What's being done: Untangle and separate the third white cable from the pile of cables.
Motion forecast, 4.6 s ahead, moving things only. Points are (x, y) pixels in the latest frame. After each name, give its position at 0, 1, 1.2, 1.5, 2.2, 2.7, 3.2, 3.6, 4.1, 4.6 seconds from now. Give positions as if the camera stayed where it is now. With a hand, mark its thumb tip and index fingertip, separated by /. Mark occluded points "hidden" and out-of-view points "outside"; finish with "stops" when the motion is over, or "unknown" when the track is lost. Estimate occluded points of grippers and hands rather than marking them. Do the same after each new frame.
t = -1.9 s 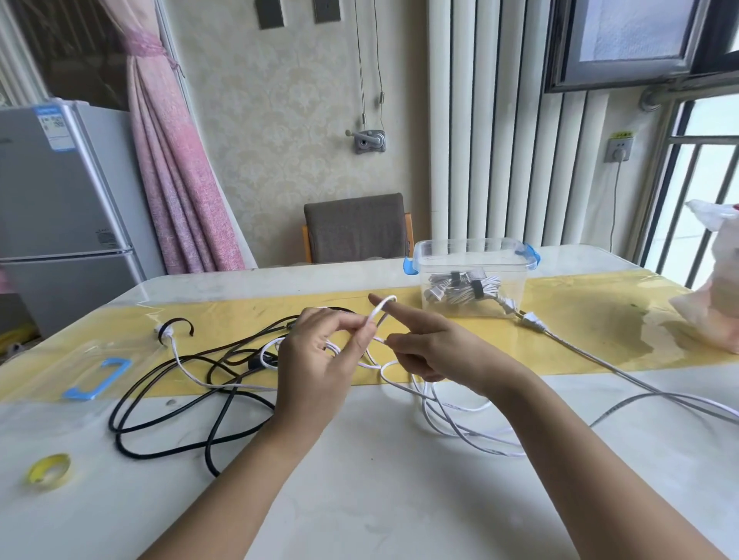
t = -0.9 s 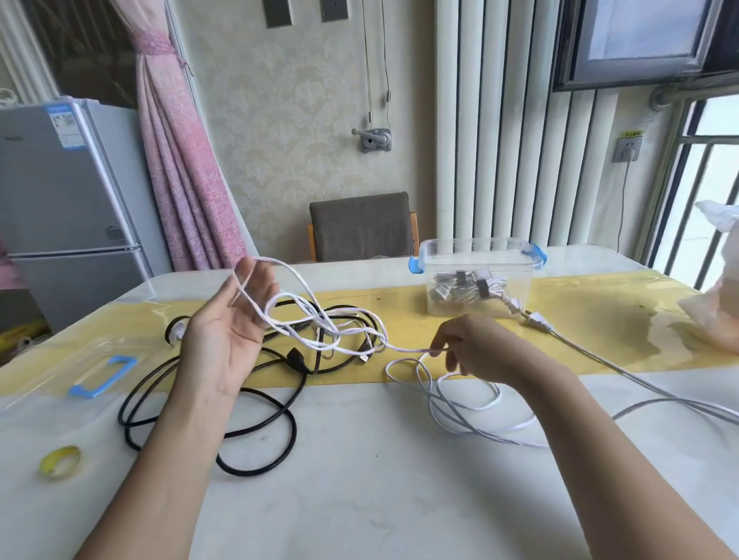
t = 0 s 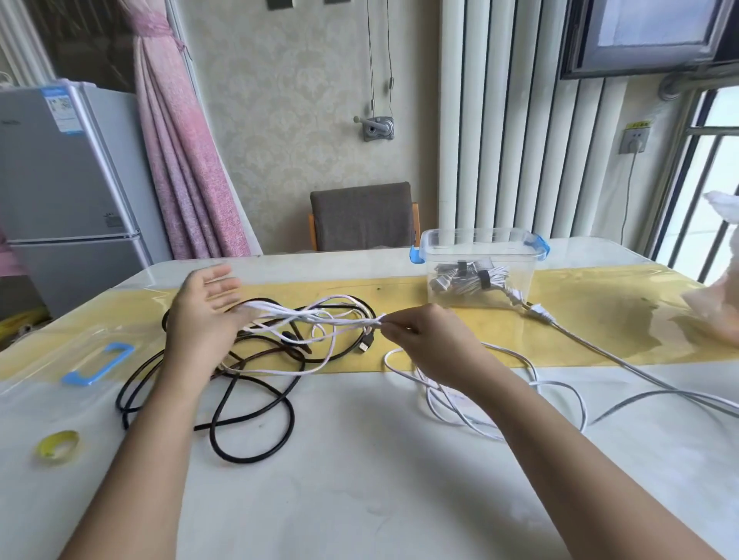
long white cable: (375, 323) (403, 319) (411, 331) (408, 337) (388, 355) (389, 361) (408, 359) (402, 359) (381, 344) (385, 350)
left hand: (260, 314)/(235, 266) (318, 333)/(331, 327) (335, 333)/(325, 339) (324, 322)/(331, 328) (342, 327)/(325, 377) (369, 370)/(360, 359) (389, 355)/(391, 353) (365, 341)/(367, 352) (363, 365)/(366, 389) (362, 357)/(386, 350)
right hand: (383, 321)/(385, 350) (411, 296)/(406, 307) (433, 287)/(425, 294) (438, 297)/(428, 307) (412, 332)/(367, 321) (401, 327)/(385, 341) (398, 319)/(391, 321) (388, 327)/(401, 348) (377, 360)/(342, 350) (373, 368)/(376, 398)

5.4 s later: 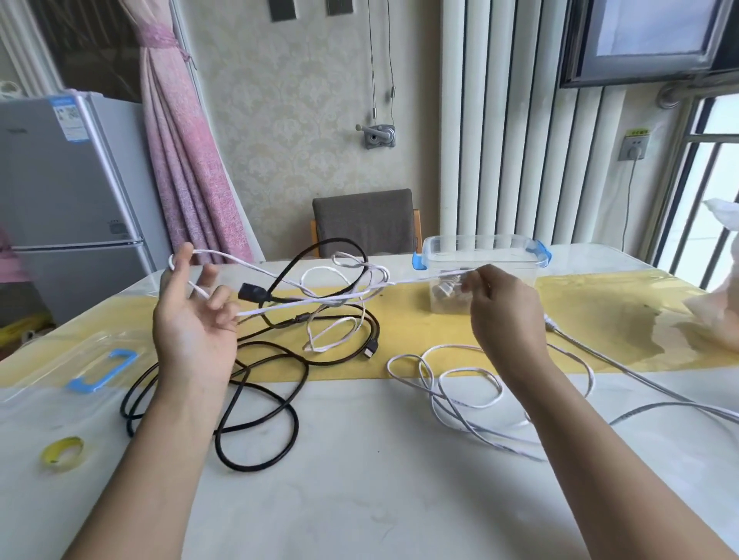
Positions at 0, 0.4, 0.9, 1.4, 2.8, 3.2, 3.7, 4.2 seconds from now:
long white cable: (421, 364) (394, 375) (385, 377) (423, 368) (412, 373) (417, 366) (432, 357) (427, 366)
black cable: (254, 364) (259, 404) (232, 382) (249, 371) (217, 374) (257, 378) (233, 371) (252, 369)
left hand: (197, 255)/(192, 248) (271, 338)/(274, 324) (386, 373)/(373, 380) (221, 306)/(237, 300) (301, 357)/(314, 357) (283, 315)/(252, 286) (348, 330)/(328, 287) (246, 311)/(221, 286)
right hand: (480, 277)/(466, 292) (424, 360)/(394, 359) (384, 373)/(407, 378) (479, 252)/(494, 277) (412, 275)/(405, 300) (502, 297)/(483, 280) (368, 366)/(369, 362) (516, 235)/(497, 267)

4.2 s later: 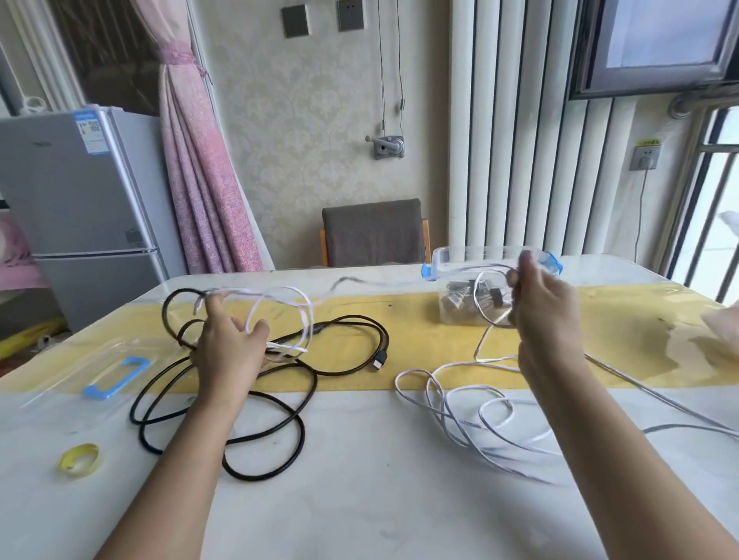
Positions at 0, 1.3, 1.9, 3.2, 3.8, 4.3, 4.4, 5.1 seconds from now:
long white cable: (436, 379) (418, 376) (426, 381) (426, 365) (408, 385) (367, 364) (356, 363) (449, 377)
black cable: (263, 379) (274, 392) (260, 396) (261, 374) (235, 388) (237, 386) (230, 388) (241, 385)
left hand: (258, 321)/(234, 297) (265, 300)/(275, 316) (309, 371)/(329, 314) (217, 305)/(229, 297) (375, 337)/(385, 323) (311, 302)/(325, 301) (300, 295)/(308, 294) (355, 305)/(374, 313)
right hand: (527, 249)/(508, 281) (403, 293)/(418, 334) (486, 351)/(477, 352) (442, 282)/(441, 292) (384, 323)/(398, 321) (372, 363)/(386, 361) (354, 368)/(377, 371) (353, 351)/(345, 358)

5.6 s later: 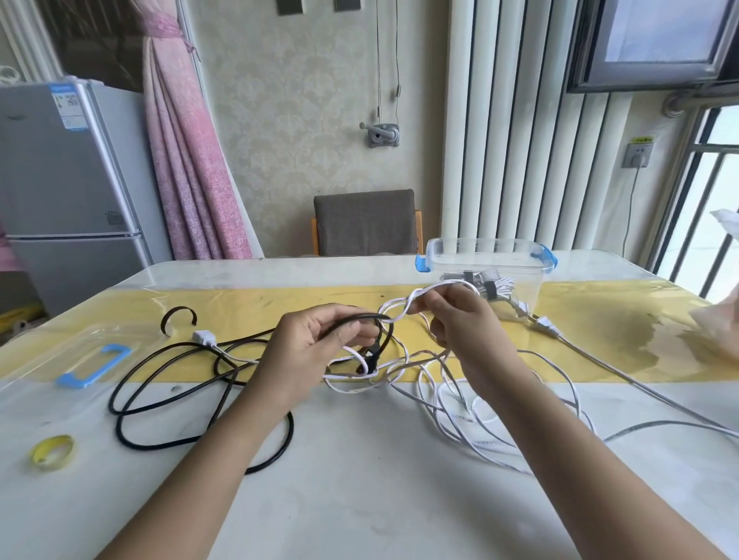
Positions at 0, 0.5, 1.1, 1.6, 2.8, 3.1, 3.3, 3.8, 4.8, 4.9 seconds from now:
long white cable: (425, 372) (423, 393) (410, 381) (411, 385) (401, 389) (420, 384) (433, 390) (441, 396) stops
black cable: (231, 375) (244, 420) (242, 386) (226, 378) stops
left hand: (358, 324)/(373, 314) (317, 310)/(317, 336) (247, 303)/(233, 317) (383, 343)/(385, 331) (360, 300)/(374, 316) (394, 339)/(387, 340) (402, 331)/(404, 344) (385, 340)/(400, 342) (393, 353)/(394, 361) (384, 389)/(382, 374)
right hand: (427, 296)/(414, 303) (392, 345)/(373, 356) (402, 341)/(389, 356) (381, 337)/(385, 353) (350, 329)/(359, 356) (436, 289)/(418, 308) (454, 297)/(436, 301) (462, 300)/(451, 296) (432, 286)/(432, 292) (468, 277)/(468, 286)

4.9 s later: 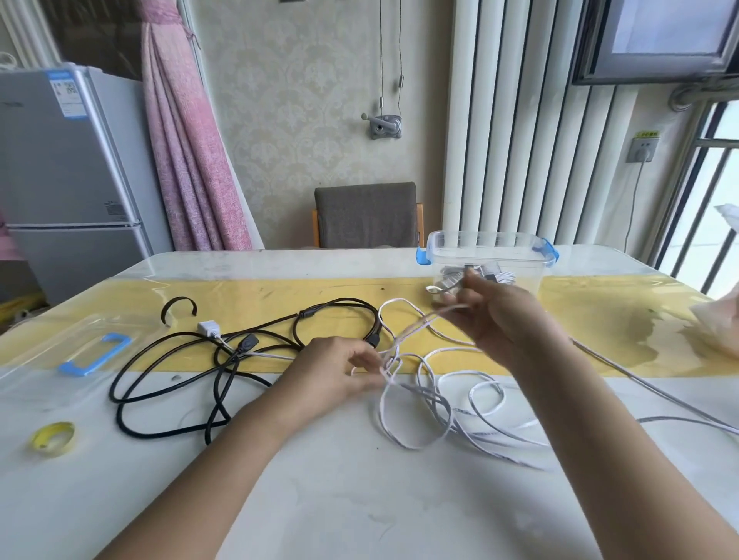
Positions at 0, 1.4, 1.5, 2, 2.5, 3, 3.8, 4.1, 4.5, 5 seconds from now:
long white cable: (436, 390) (454, 378) (458, 376) (457, 401) (449, 411) (447, 383) (443, 366) (479, 369) (481, 379) (471, 374)
black cable: (226, 368) (265, 380) (255, 376) (226, 369) (226, 369) (232, 366) (244, 364) (233, 366) stops
left hand: (383, 381)/(381, 365) (334, 326)/(294, 332) (318, 297)/(299, 321) (337, 299)/(343, 316) (350, 313)/(340, 299) (339, 296)/(354, 316) (201, 312)/(199, 285) (327, 323)/(349, 263) (363, 348)/(368, 352) (334, 317)/(362, 321)
right hand: (469, 269)/(469, 279) (523, 272)/(520, 292) (534, 279)/(533, 300) (400, 338)/(367, 327) (363, 320)/(342, 336) (406, 313)/(384, 300) (498, 330)/(479, 317) (389, 356)/(389, 329) (395, 341)/(400, 348) (362, 383)/(326, 392)

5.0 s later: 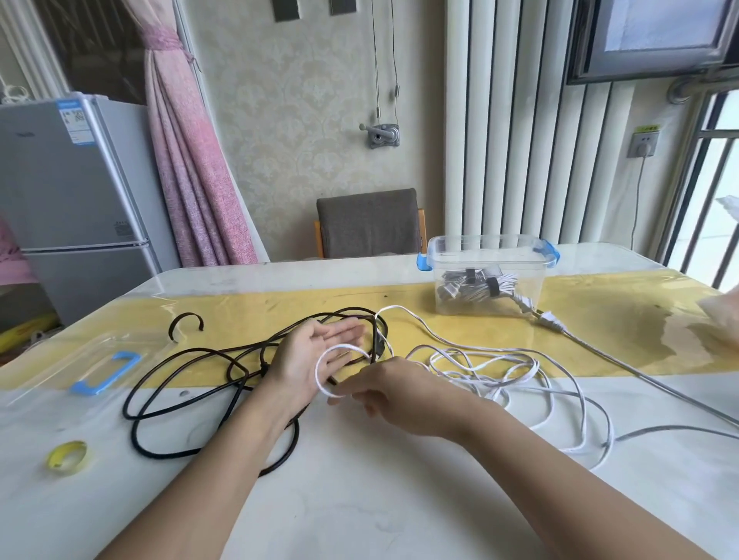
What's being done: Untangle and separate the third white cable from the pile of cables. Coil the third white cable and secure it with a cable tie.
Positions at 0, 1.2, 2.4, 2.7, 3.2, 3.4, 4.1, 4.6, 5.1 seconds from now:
long white cable: (473, 379) (469, 377) (496, 383) (498, 379) (498, 384) (503, 378) (461, 386) (490, 383) (483, 389)
black cable: (242, 379) (244, 367) (239, 379) (238, 380) (264, 383) (254, 379) (235, 375) stops
left hand: (336, 327)/(364, 329) (166, 312)/(182, 296) (342, 342)/(340, 365) (334, 312)/(354, 326) (268, 302)/(291, 296) (220, 311)/(213, 289) (376, 319)/(371, 347) (341, 321)/(370, 299) (282, 285)/(313, 296)
right hand: (365, 392)/(330, 402) (509, 267)/(522, 297) (373, 351)/(374, 357) (376, 348)/(357, 350) (375, 365)/(348, 367) (370, 352)/(372, 360) (435, 272)/(425, 266) (371, 341)/(361, 336) (339, 384)/(333, 379)

